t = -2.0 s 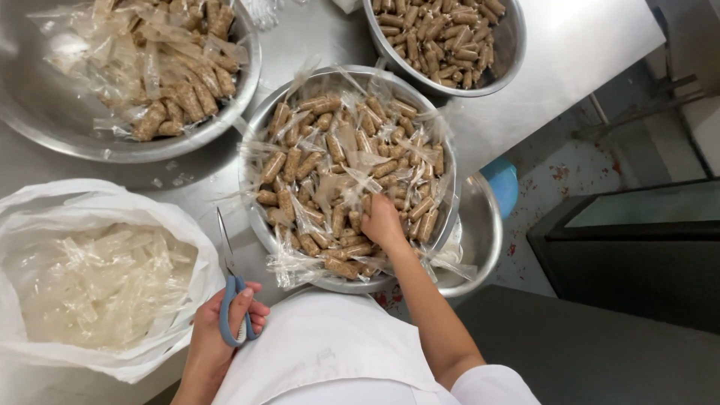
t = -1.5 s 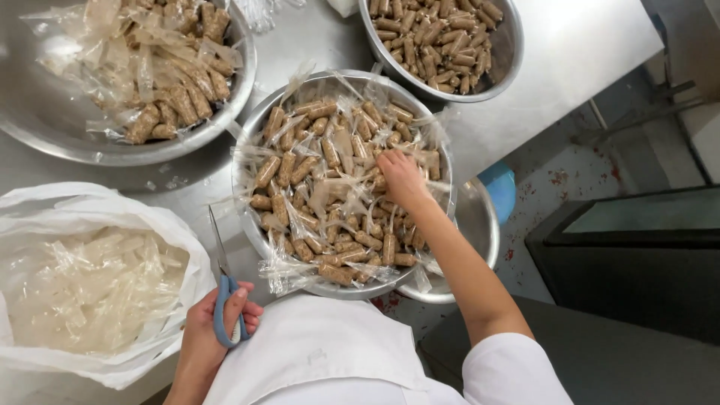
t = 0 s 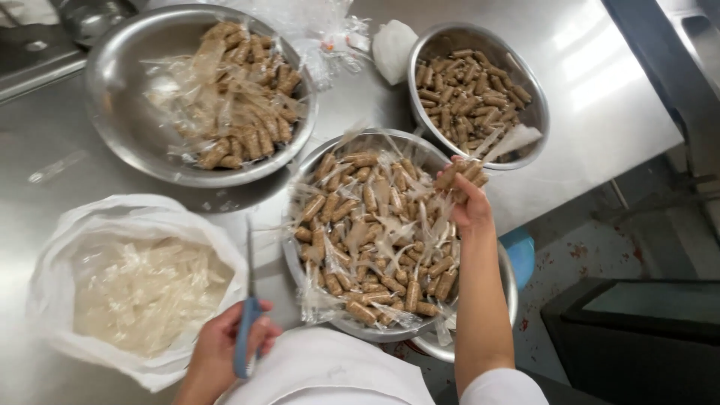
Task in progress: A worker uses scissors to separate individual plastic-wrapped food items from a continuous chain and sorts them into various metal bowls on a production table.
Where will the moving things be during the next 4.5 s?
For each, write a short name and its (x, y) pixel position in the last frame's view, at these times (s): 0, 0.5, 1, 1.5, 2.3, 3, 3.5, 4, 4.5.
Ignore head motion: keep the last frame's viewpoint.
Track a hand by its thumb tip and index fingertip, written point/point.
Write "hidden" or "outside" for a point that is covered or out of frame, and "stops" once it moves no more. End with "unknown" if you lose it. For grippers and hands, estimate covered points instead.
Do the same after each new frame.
blue-handled scissors: (249, 301) (189, 362) (126, 404) (128, 396) (126, 384) outside (129, 396) (133, 389) (132, 374)
bunch of plastic-wrapped brown rolls: (462, 173) (242, 261) (184, 295) (182, 290) (189, 288) (171, 244) (183, 250) (175, 262) (192, 260)
left hand: (268, 322)/(271, 311) (197, 398)/(186, 395) outside outside outside outside outside outside (147, 390)/(165, 393)
right hand: (453, 177)/(452, 161) (241, 288)/(225, 263) (194, 308)/(180, 289) (199, 294)/(192, 282) (197, 278)/(190, 279) (160, 240)/(156, 227) (176, 247)/(173, 232) (169, 257)/(168, 238) (185, 252)/(184, 243)

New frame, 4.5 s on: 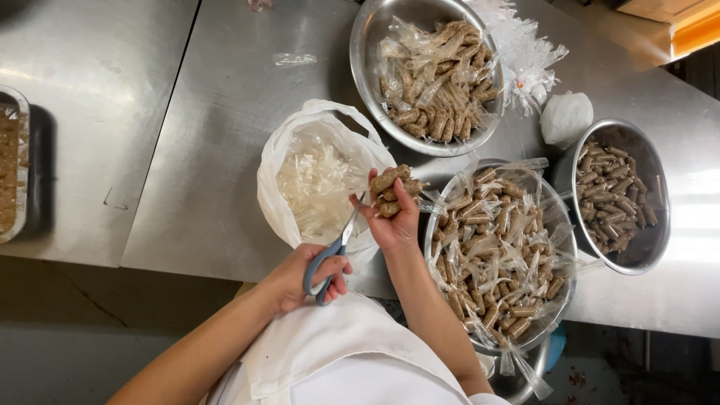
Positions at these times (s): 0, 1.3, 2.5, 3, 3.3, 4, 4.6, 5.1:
blue-handled scissors: (338, 246) (365, 238) (433, 247) (433, 252) (436, 253) (440, 254) (441, 255) (422, 268)
bunch of plastic-wrapped brown rolls: hidden hidden (559, 257) (610, 283) (618, 283) (553, 279) (534, 268) (496, 226)
left hand: (348, 264)/(348, 274) (374, 251)/(369, 262) (441, 263)/(432, 267) (442, 265)/(435, 268) (444, 268)/(437, 269) (448, 268)/(442, 270) (449, 271)/(444, 271) (412, 291)/(401, 291)
right hand: (397, 182)/(392, 174) (537, 270)/(542, 272) (548, 269)/(549, 268) (599, 289)/(621, 259) (611, 299)/(628, 273) (542, 285)/(552, 280) (520, 263)/(536, 264) (481, 239)/(485, 218)

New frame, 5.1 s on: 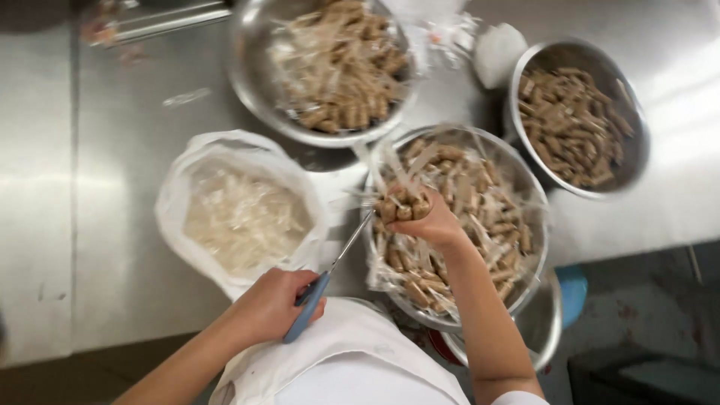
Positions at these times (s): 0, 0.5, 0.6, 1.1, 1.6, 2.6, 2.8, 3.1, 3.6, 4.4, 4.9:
blue-handled scissors: (324, 278) (222, 304) (221, 308) (210, 306) (220, 297) (208, 304) (207, 305) (203, 302) (236, 289) (243, 282) (240, 279)
bunch of plastic-wrapped brown rolls: (403, 207) (279, 225) (264, 227) (266, 240) (270, 234) (276, 251) (279, 252) (279, 241) (282, 170) (297, 182) (289, 197)
left hand: (318, 305)/(302, 310) (221, 337)/(220, 334) (220, 343)/(211, 344) (214, 335)/(206, 341) (216, 328)/(213, 331) (215, 322)/(218, 332) (215, 326)/(220, 336) (212, 319)/(216, 329) (244, 307)/(256, 322) (254, 301)/(265, 309) (248, 295)/(259, 302)
right hand: (389, 225)/(392, 201) (278, 253)/(278, 232) (264, 256)/(263, 235) (271, 262)/(264, 240) (277, 254)/(271, 233) (294, 271)/(283, 252) (294, 273)/(285, 254) (293, 262)/(285, 242) (278, 162)/(278, 151) (297, 168)/(298, 165) (288, 184)/(289, 176)

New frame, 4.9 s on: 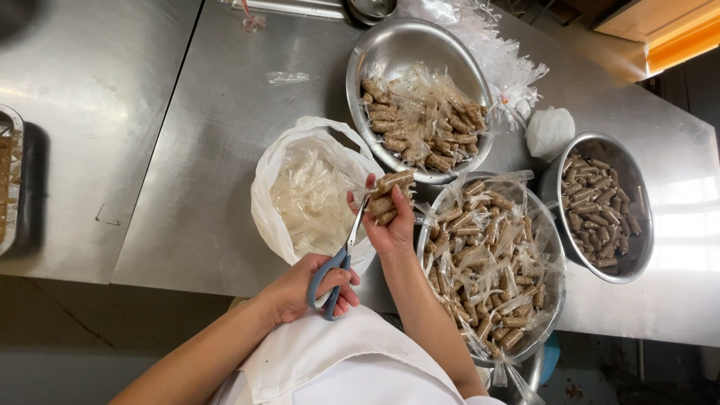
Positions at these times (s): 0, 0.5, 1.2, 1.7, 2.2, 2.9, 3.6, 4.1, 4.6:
blue-handled scissors: (343, 255) (333, 258) (294, 249) (307, 234) (380, 245) (437, 265) (440, 264) (436, 263) (421, 272)
bunch of plastic-wrapped brown rolls: (388, 196) (380, 203) (556, 189) hidden hidden hidden hidden hidden hidden
bunch of plastic-wrapped brown rolls: hidden hidden hidden hidden (510, 232) (554, 308) (542, 277) (564, 279) (507, 229)
left hand: (351, 272)/(353, 281) (339, 275)/(345, 288) (305, 260)/(309, 270) (318, 252)/(317, 259) (387, 263)/(382, 267) (443, 282)/(438, 282) (447, 281)/(441, 278) (442, 284)/(437, 277) (406, 295)/(403, 300)
right hand: (394, 185)/(393, 178) (378, 196)/(381, 189) (585, 191)/(570, 197) (472, 220)/(475, 212) (507, 242)/(514, 240) (540, 311)/(561, 305) (533, 279)/(550, 275) (550, 278)/(560, 276) (494, 245)/(495, 222)

